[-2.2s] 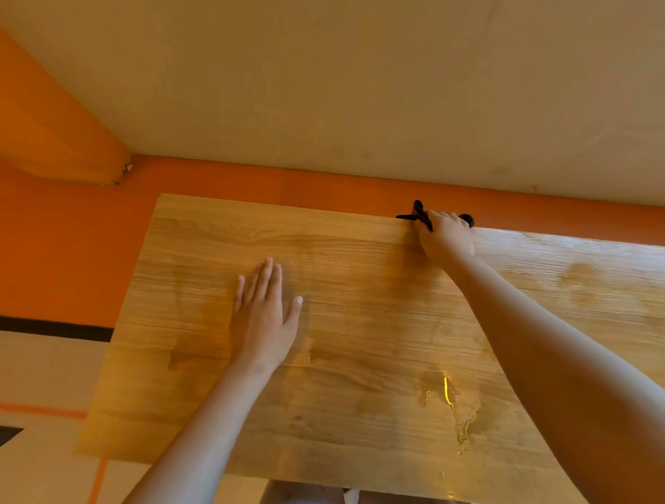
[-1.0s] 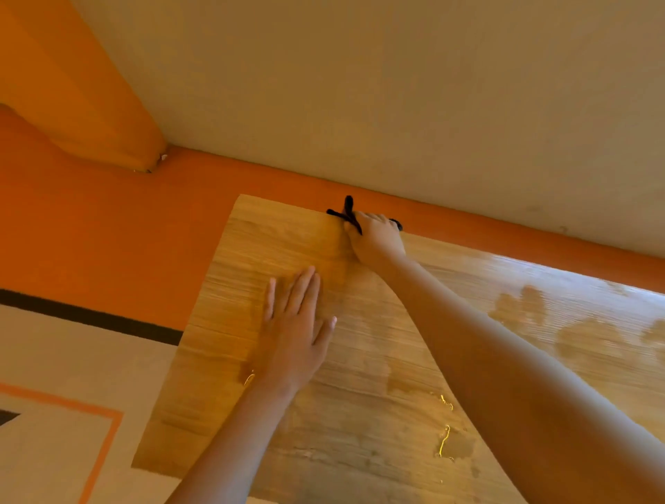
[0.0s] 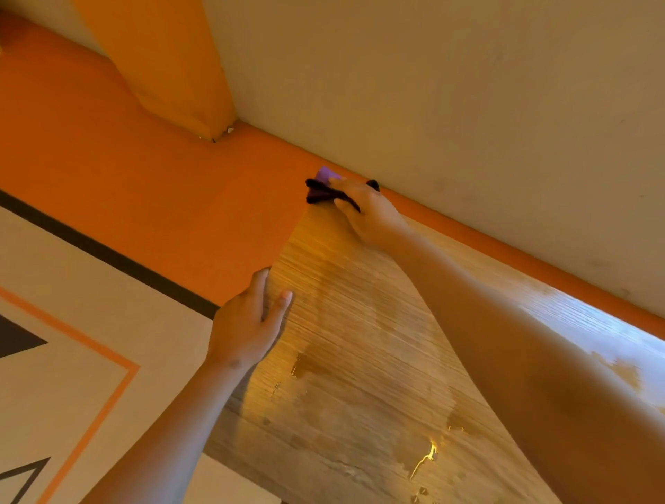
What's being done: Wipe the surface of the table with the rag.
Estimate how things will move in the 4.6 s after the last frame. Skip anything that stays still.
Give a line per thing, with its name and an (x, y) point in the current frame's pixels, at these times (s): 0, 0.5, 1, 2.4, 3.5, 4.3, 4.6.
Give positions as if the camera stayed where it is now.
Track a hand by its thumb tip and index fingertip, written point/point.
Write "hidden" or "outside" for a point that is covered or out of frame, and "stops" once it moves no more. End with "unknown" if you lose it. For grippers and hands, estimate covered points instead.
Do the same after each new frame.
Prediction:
purple rag with black trim: (335, 189) (352, 230) (291, 276) (400, 269) (389, 301) (374, 339) (331, 342)
left hand: (287, 290)/(269, 261) (255, 313)/(254, 295) (252, 307)/(255, 304) (247, 310)/(242, 311) (250, 311)/(246, 310) (248, 312)/(248, 304) (250, 313)/(248, 311)
right hand: (340, 200)/(327, 182) (331, 239)/(331, 204) (262, 294)/(264, 254) (450, 265)/(454, 232) (360, 316)/(368, 275) (344, 353)/(355, 313) (306, 364)/(306, 321)

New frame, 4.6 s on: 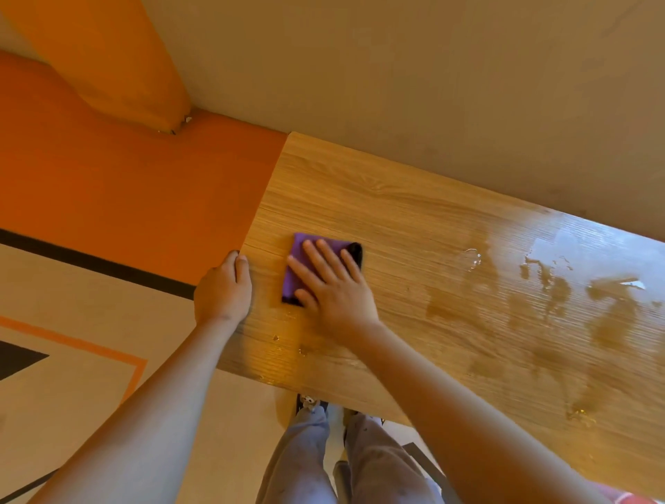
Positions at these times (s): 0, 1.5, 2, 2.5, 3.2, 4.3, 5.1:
purple rag with black trim: (318, 267) (422, 213) (275, 247) (236, 332) (232, 345) (330, 261) (377, 297)
left hand: (242, 253)/(241, 257) (241, 252)/(241, 252) (203, 329)/(223, 348) (199, 355)/(213, 340) (180, 365)/(208, 353) (201, 306)/(213, 311) (201, 306)/(219, 323)
right hand: (299, 287)/(293, 254) (397, 220)/(407, 191) (255, 269)/(248, 235) (223, 370)/(207, 337) (229, 382)/(202, 353) (308, 286)/(305, 252) (350, 319)/(353, 283)

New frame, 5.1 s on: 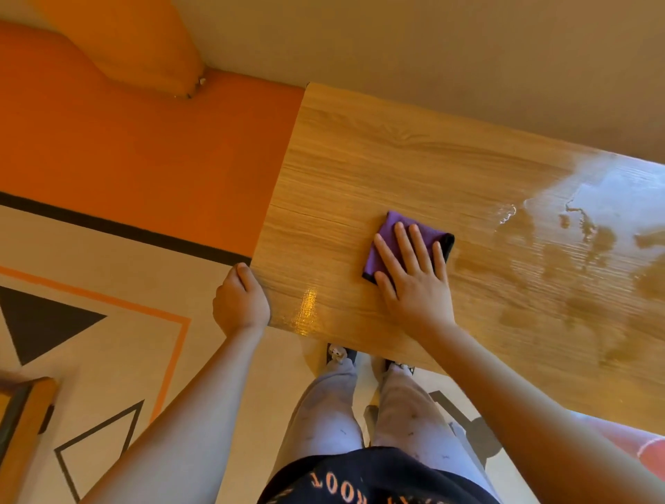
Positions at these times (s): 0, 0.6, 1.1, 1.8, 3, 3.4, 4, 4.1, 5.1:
purple rag with black trim: (405, 250) (430, 232) (432, 332) (476, 241) (497, 338) (540, 236) (531, 258) (539, 215) (579, 171)
left hand: (236, 265)/(253, 280) (238, 263)/(253, 280) (236, 263)/(244, 266) (326, 277)/(315, 258) (417, 311)/(414, 288) (418, 312)/(415, 288) (421, 314)/(413, 291) (430, 303)/(417, 281) (481, 268)/(466, 249)
right hand: (379, 273)/(380, 237) (403, 249)/(408, 215) (402, 354)/(407, 316) (444, 248)/(456, 215) (461, 350)/(473, 314) (505, 241)/(521, 210) (497, 266)/(510, 232) (506, 222)/(519, 190) (547, 187)/(554, 154)

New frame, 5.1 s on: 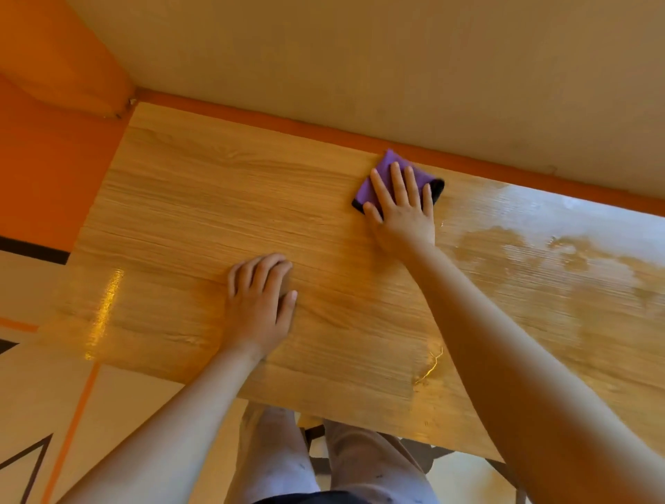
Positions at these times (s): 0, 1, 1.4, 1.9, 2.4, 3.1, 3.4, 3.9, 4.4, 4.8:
purple rag with black trim: (397, 186) (447, 314) (472, 193) (420, 388) (453, 315) (418, 406) (531, 426) (472, 407) (638, 408) (490, 337)
left hand: (293, 287)/(288, 266) (293, 292)/(287, 269) (295, 288)/(289, 266) (294, 290)/(286, 268) (294, 291)/(287, 268) (398, 368)/(404, 332) (401, 376)/(407, 349) stops
right hand: (367, 203)/(376, 170) (416, 335)/(423, 295) (445, 198)/(456, 171) (389, 403)/(402, 361) (417, 318)/(438, 286) (378, 412)/(399, 373) (495, 429)/(519, 392) (436, 418)/(453, 379) (597, 396)/(625, 373) (460, 346)/(471, 311)

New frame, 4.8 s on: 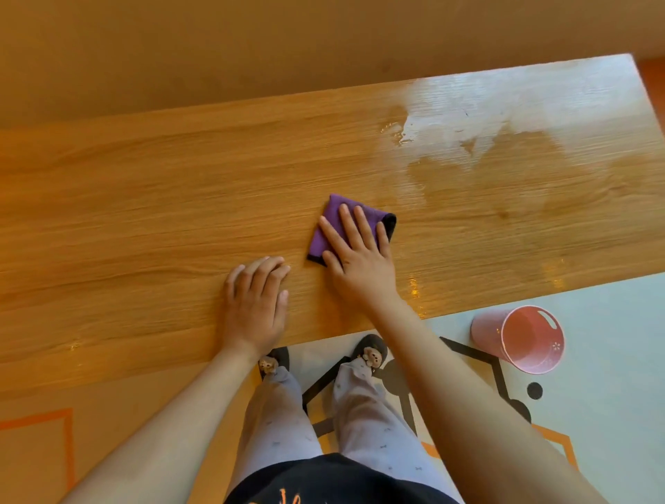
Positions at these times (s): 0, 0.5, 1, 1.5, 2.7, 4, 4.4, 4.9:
purple rag with black trim: (348, 231) (411, 212) (441, 166) (322, 183) (419, 123) (467, 99) (465, 99) (465, 88)
left hand: (282, 292)/(284, 270) (283, 293)/(284, 270) (282, 291)/(282, 269) (282, 290)/(281, 268) (284, 292)/(285, 270) (324, 280)/(315, 255) (424, 218)/(411, 200) (424, 218)/(410, 201)
right hand: (327, 250)/(325, 216) (384, 226)/(395, 192) (415, 180)/(423, 149) (298, 204)/(295, 170) (394, 132)/(402, 106) (442, 112)/(446, 86) (442, 112)/(445, 84) (443, 99)/(442, 71)

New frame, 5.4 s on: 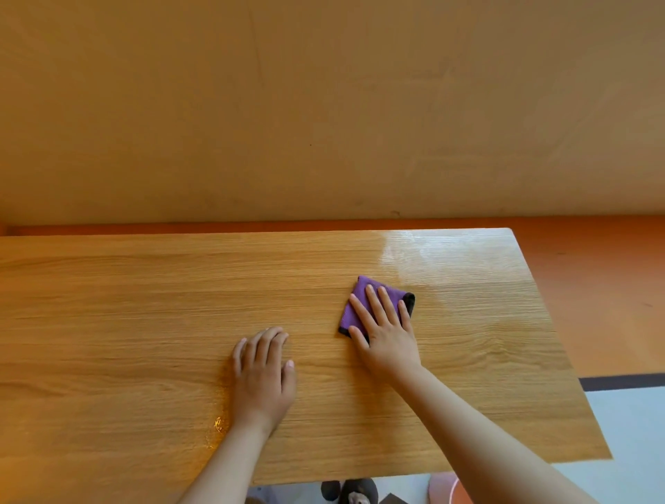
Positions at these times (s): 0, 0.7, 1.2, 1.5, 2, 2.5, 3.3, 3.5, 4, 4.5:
purple rag with black trim: (374, 309) (364, 249) (387, 370) (375, 281) (398, 434) (381, 365) (482, 422) (547, 409) (416, 400) (585, 415)
left hand: (289, 363)/(285, 341) (289, 360)/(286, 337) (289, 358)/(284, 336) (289, 357)/(285, 334) (288, 360)/(283, 337) (290, 358)/(284, 334) (364, 395)/(362, 370) stops
right hand: (354, 326)/(355, 292) (342, 261)/(347, 236) (362, 393)/(366, 356) (353, 294)/(356, 267) (374, 463)/(371, 418) (355, 385)/(359, 349) (453, 437)/(462, 395) (513, 412)/(527, 380) (390, 422)/(392, 384) (557, 413)/(572, 386)

